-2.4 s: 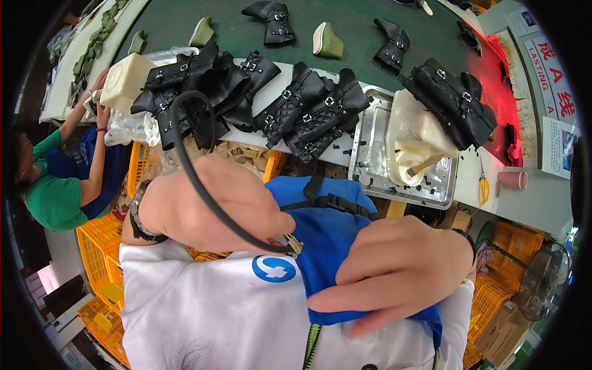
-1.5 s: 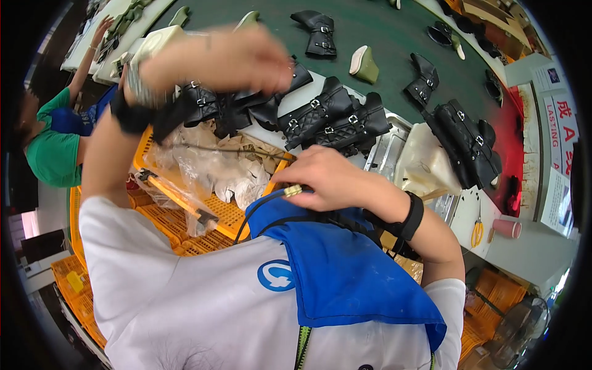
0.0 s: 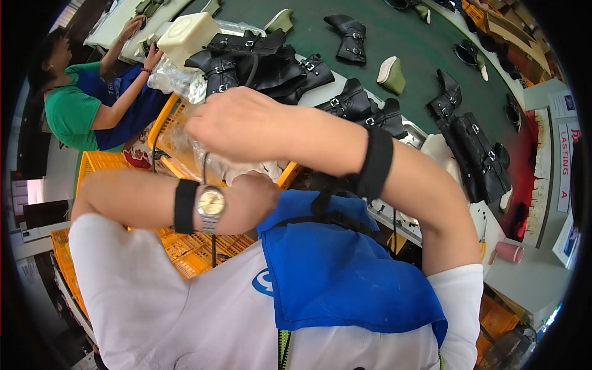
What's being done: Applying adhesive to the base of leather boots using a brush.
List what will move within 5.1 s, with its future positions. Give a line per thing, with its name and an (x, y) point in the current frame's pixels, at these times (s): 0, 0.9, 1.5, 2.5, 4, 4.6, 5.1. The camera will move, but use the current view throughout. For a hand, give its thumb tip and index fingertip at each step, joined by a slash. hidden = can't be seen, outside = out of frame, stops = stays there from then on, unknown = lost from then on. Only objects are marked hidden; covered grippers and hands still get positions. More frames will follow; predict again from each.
black quilted leather boot upper: (344, 102) (344, 102) (344, 102) (344, 102) (344, 102) (352, 97) (362, 100)
small yellow binder clip: hidden (284, 191) (267, 225) (277, 243) (291, 235) stops
left hand: (262, 207)/(266, 198) (277, 240)/(288, 216) (289, 219)/(294, 217) (285, 221)/(287, 214) (331, 79)/(334, 71) (352, 112)/(346, 70) (352, 126)/(350, 82)
right hand: (210, 146)/(208, 131) (297, 204)/(283, 189) (273, 219)/(256, 218) (278, 244)/(266, 245) (424, 231)/(424, 219) (419, 246)/(422, 236) (423, 217)/(424, 208)

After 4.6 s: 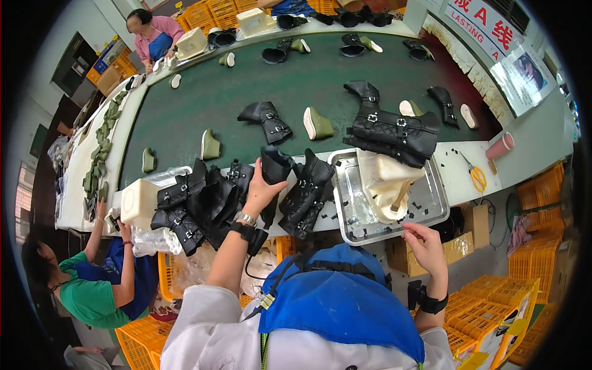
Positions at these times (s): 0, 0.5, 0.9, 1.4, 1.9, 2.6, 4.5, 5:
wooden-handled glue brush: (401, 196) (396, 205) (400, 204) (402, 205) (397, 210) hidden (398, 193) (410, 197)
black buckled leather boot upper: (182, 190) (182, 190) (182, 190) (183, 187) (218, 191) (301, 133) (295, 165) (324, 169)
black quilted leather boot upper: (274, 178) (280, 174) (287, 186) stops
left hand: (286, 185)/(260, 157) (293, 195)/(267, 165) (202, 184)/(186, 174) (159, 193)/(154, 196) (203, 169)/(193, 161) (282, 170)/(281, 148) (306, 202)/(292, 154) (329, 204)/(317, 143)
right hand: (407, 235)/(405, 225) (391, 214)/(387, 207) (402, 205)/(398, 200) (404, 208)/(400, 201) (394, 213)/(390, 206) (383, 210)/(371, 188) (403, 202)/(410, 189) (408, 191)/(411, 193)

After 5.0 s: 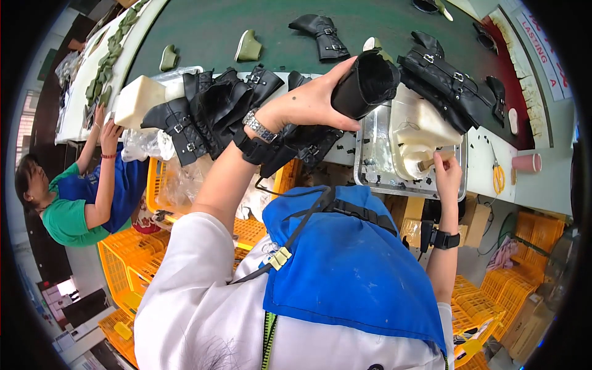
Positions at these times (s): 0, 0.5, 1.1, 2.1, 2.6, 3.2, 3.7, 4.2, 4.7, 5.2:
wooden-handled glue brush: (435, 161) (446, 172) (480, 158) (466, 165) (467, 127) (452, 127) (455, 140) (448, 137) (433, 158) (443, 156)
black buckled leather boot upper: (359, 91) (368, 108) (380, 148) (382, 148) (393, 153) (384, 159) (388, 135) (392, 134) (391, 108) (392, 111)
left hand: (357, 129)/(360, 58) (350, 142)/(376, 103) (353, 161)/(395, 155) (342, 176)/(385, 147) (358, 181)/(399, 128) (356, 192)/(389, 132) (366, 159)/(390, 107) (369, 160)/(393, 107) (369, 137)/(387, 86) (368, 139)/(388, 89)
right hand: (435, 154)/(437, 158) (449, 168)/(449, 168) (499, 172)/(486, 156) (456, 160)/(457, 156) (457, 124)/(456, 128) (445, 124)/(444, 124) (441, 138)/(439, 138) (440, 132)/(439, 130) (423, 153)/(423, 150) (433, 148)/(433, 145)

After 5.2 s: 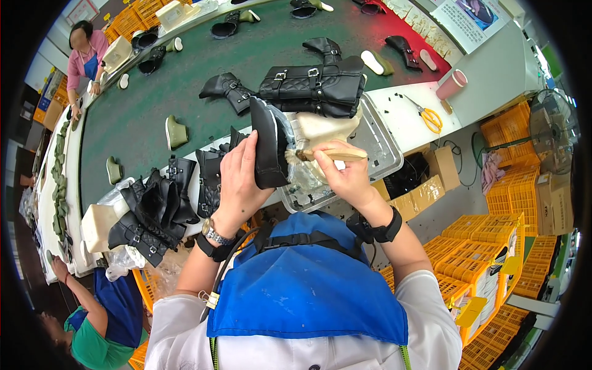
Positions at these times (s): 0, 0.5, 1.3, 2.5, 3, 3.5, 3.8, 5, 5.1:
wooden-handled glue brush: (328, 154) (334, 132) (273, 115) (289, 130) (373, 131) (302, 168) (289, 167) (330, 181) (333, 183)
black buckled leather boot upper: (270, 145) (268, 152) (270, 181) (278, 188) (236, 146) (215, 144) (223, 154) (145, 122) (154, 120)
left hand: (268, 177)/(252, 132) (262, 186)/(250, 136) (231, 175)/(264, 158) (251, 192)/(272, 174) (231, 176)/(212, 140) (207, 157)/(200, 138) (183, 157)/(199, 142) (155, 135)/(142, 131) (160, 137)/(145, 132)
right hand: (316, 155)/(315, 151) (326, 131)/(325, 129) (259, 124)/(259, 123) (280, 144)/(280, 138) (375, 129)/(365, 123) (288, 170)/(284, 161) (277, 169)/(275, 147) (322, 180)/(317, 170) (326, 182)/(321, 172)

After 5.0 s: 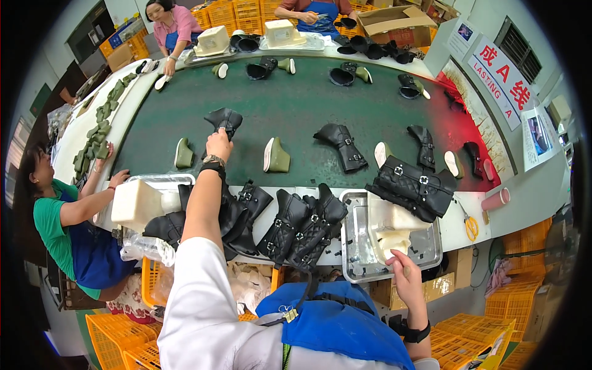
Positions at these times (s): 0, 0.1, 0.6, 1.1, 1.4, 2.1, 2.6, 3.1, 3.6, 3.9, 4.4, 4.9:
wooden-handled glue brush: (400, 265) (401, 267) (405, 256) (403, 255) (403, 251) (363, 234) (361, 237) (415, 245) (408, 247) (420, 249) (423, 248) (416, 250)
black buckled leather boot upper: (224, 124) (234, 126) (249, 136) stops
black buckled leather boot upper: (166, 228) (166, 228) (166, 228) (169, 222) (189, 212) (311, 200) (326, 203) (310, 228) (330, 239) (350, 252) (362, 264) (362, 264)
left hand: (234, 144)/(223, 133) (238, 149)/(223, 135) (221, 197)/(213, 177) (189, 238)/(161, 236) (194, 236)/(184, 223) (318, 259)/(314, 208) (338, 242)/(334, 196) (314, 265)/(312, 230) (325, 271)/(334, 235) (343, 273)/(355, 254) (350, 284)/(365, 269) (344, 295)/(365, 252)
right hand: (394, 263)/(392, 253) (396, 265)/(393, 255) (395, 249)/(390, 240) (393, 251)/(388, 243) (393, 247)/(388, 240) (362, 239)/(363, 239) (363, 239)/(359, 245) (411, 241)/(407, 243) (404, 247)/(405, 251) (416, 248)/(415, 250) (416, 248)/(414, 245) (408, 248)/(409, 245)

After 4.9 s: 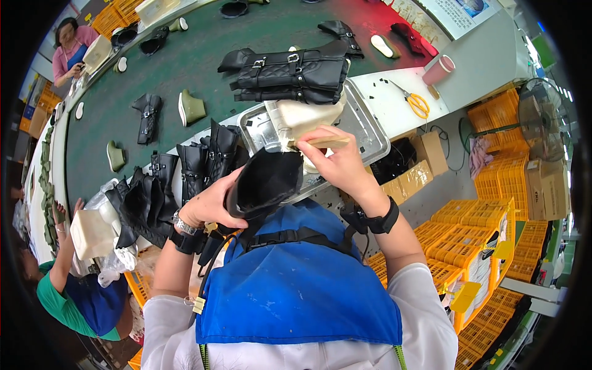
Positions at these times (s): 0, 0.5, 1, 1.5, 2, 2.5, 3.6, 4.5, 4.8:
wooden-handled glue brush: (316, 143) (298, 113) (295, 109) (305, 116) (307, 117) (294, 148) (297, 141) (320, 144) (289, 162)
black buckled leather boot upper: (265, 185) (274, 177) (267, 168) (254, 152) (255, 152) (236, 136) (246, 142) (195, 149) (190, 147)
left hand: (247, 229)/(261, 170) (260, 212)/(258, 156) (260, 201)/(249, 150) (251, 185)/(235, 137) (252, 186)/(238, 137) (239, 173)/(217, 129) (241, 179)/(227, 138) (179, 158)/(183, 134) (167, 148)/(185, 133)
right hand: (302, 145)/(303, 142) (287, 122)/(294, 119) (281, 117)/(287, 114) (290, 125)/(297, 127) (293, 118)/(294, 119) (279, 152)/(282, 152) (281, 144)/(285, 142) (310, 143)/(309, 144) (287, 165)/(285, 159)

